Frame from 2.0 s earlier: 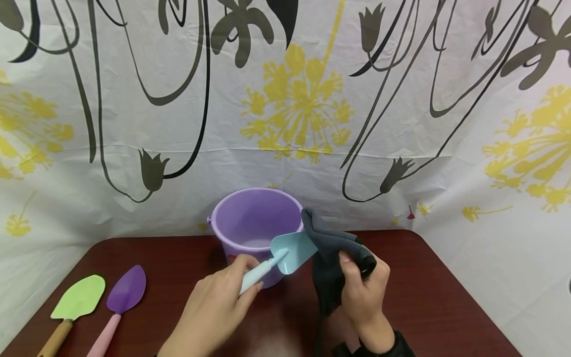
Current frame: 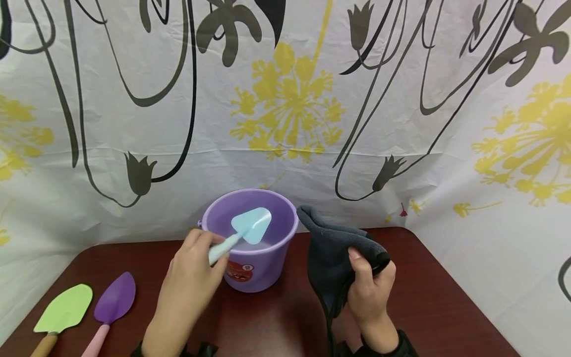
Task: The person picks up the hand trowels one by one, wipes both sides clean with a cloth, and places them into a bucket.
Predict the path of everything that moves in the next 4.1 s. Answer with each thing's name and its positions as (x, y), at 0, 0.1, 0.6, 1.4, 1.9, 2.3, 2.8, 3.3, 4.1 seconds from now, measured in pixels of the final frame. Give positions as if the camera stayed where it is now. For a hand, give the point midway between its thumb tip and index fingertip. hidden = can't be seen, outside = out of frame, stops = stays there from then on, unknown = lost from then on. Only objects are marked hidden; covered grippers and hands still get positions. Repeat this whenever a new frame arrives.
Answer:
light blue hand trowel: (244, 232) (243, 235) (240, 238) (237, 235) hidden hidden hidden hidden (237, 242)
left hand: (226, 250) (227, 248) (232, 240) (242, 236) (247, 243) (252, 246) (251, 242) (254, 246) (219, 221)
right hand: (355, 246) (355, 246) (351, 243) (349, 249) (346, 249) (344, 249) (354, 231) (364, 231) (369, 229)

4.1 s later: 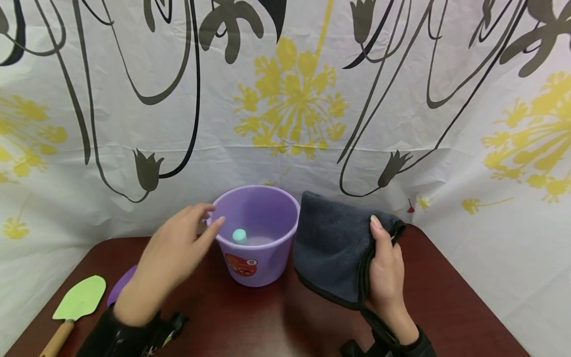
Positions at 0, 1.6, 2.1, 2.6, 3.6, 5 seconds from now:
purple trowel with pink handle: (117, 292) hidden hidden hidden (181, 245) (263, 261)
dark gray cloth: (337, 247) (335, 249) (333, 249) (332, 250) (331, 250) (294, 288)
right hand: (370, 225) (367, 227) (365, 227) (363, 227) (371, 217) (308, 242)

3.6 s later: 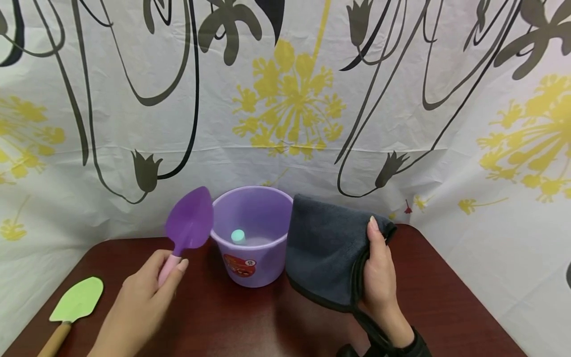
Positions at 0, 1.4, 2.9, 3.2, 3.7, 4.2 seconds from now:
purple trowel with pink handle: (180, 245) (261, 261) (265, 269) (262, 267) (256, 259) (244, 256)
dark gray cloth: (329, 250) (292, 287) hidden (331, 242) (306, 263) (277, 287)
left hand: (185, 266) (258, 287) (259, 291) (257, 290) (251, 285) (238, 282)
right hand: (368, 217) (306, 242) unknown

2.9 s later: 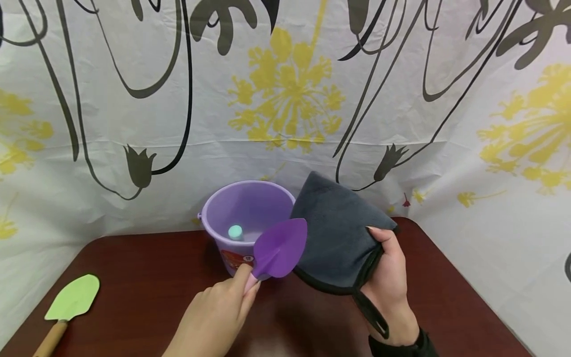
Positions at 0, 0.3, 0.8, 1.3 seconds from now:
purple trowel with pink handle: (263, 267) (260, 265) (253, 257) (240, 255)
dark gray cloth: hidden (330, 238) (304, 261) (275, 285)
left hand: (257, 289) (255, 288) (249, 283) (235, 280)

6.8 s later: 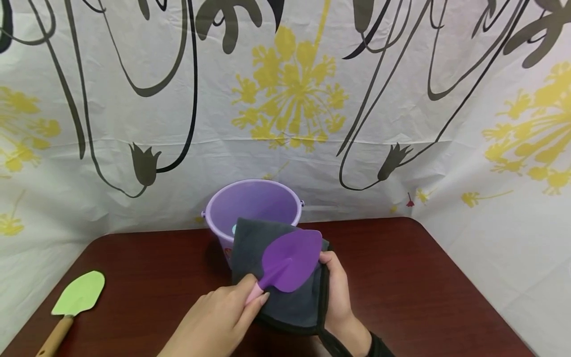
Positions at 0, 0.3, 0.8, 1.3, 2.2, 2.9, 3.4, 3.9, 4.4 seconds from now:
purple trowel with pink handle: (271, 276) (271, 277) (266, 275) (266, 274) (263, 273) hidden hidden (264, 272) (259, 273)
dark gray cloth: (290, 297) (293, 297) (326, 247) (337, 241) (301, 241) (278, 261) (283, 255) (303, 240) (296, 246)
left hand: (263, 303) (263, 303) (259, 301) (258, 300) (257, 298) (243, 310) (248, 301) stops
right hand: (318, 260) (320, 251) (356, 231) (370, 228) (293, 258) (250, 299) (265, 285) (312, 274) (284, 267)

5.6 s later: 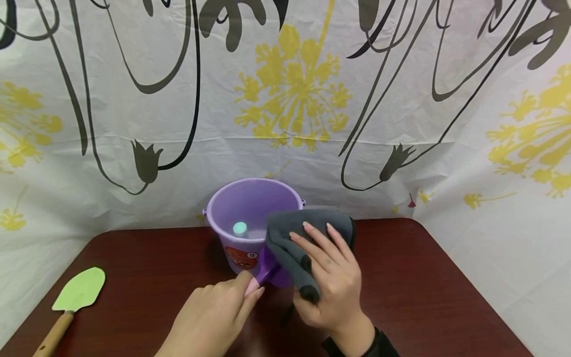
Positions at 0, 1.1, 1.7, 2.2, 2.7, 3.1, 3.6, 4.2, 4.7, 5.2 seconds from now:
purple trowel with pink handle: (266, 271) hidden hidden (251, 268) (237, 278) (269, 233) (277, 228) (258, 268) (277, 232) (280, 230)
dark gray cloth: (306, 244) (278, 261) (271, 263) (292, 245) (279, 255) (264, 272) (274, 262) (297, 241) (268, 269) (271, 267)
left hand: (258, 297) (244, 301) (237, 293) (248, 293) (240, 290) (228, 290) (238, 289) (249, 295) (235, 292) (237, 291)
right hand: (302, 274) (259, 296) (261, 304) (291, 275) (272, 289) (251, 318) (266, 295) (303, 284) (258, 310) (266, 310)

